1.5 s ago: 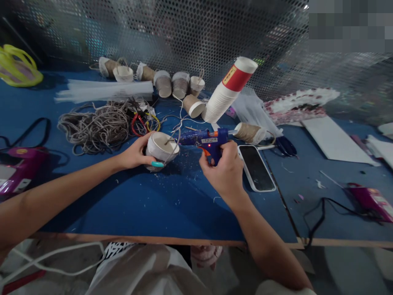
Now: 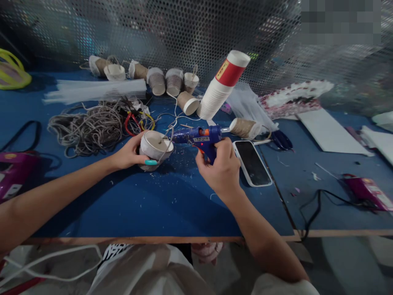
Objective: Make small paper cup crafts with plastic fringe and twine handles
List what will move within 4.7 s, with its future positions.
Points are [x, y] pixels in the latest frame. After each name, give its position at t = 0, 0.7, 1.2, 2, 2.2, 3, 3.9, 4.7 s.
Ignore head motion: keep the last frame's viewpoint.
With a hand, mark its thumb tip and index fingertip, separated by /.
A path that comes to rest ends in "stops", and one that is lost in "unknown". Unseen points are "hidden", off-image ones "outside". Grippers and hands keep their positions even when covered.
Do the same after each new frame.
twine-wrapped paper cup with handle: [155, 150] [155, 149] [157, 146] [160, 148] [160, 149] [170, 150] [176, 151] [174, 155]
blue hot glue gun: [200, 138] [201, 138] [203, 132] [209, 139] [204, 139] [207, 141] stops
left hand: [153, 161]/[158, 138] [153, 159]/[158, 137] [157, 161]/[158, 133] [156, 163]/[163, 133] [156, 166]/[163, 132] [160, 166]/[166, 132] [155, 152]/[153, 158] [156, 150]/[153, 156]
right hand: [203, 149]/[206, 148] [203, 150]/[208, 150] [199, 144]/[215, 143] [202, 142]/[218, 136] [196, 150]/[206, 135] [167, 168]/[179, 134] [165, 167]/[178, 139] [165, 171]/[174, 140]

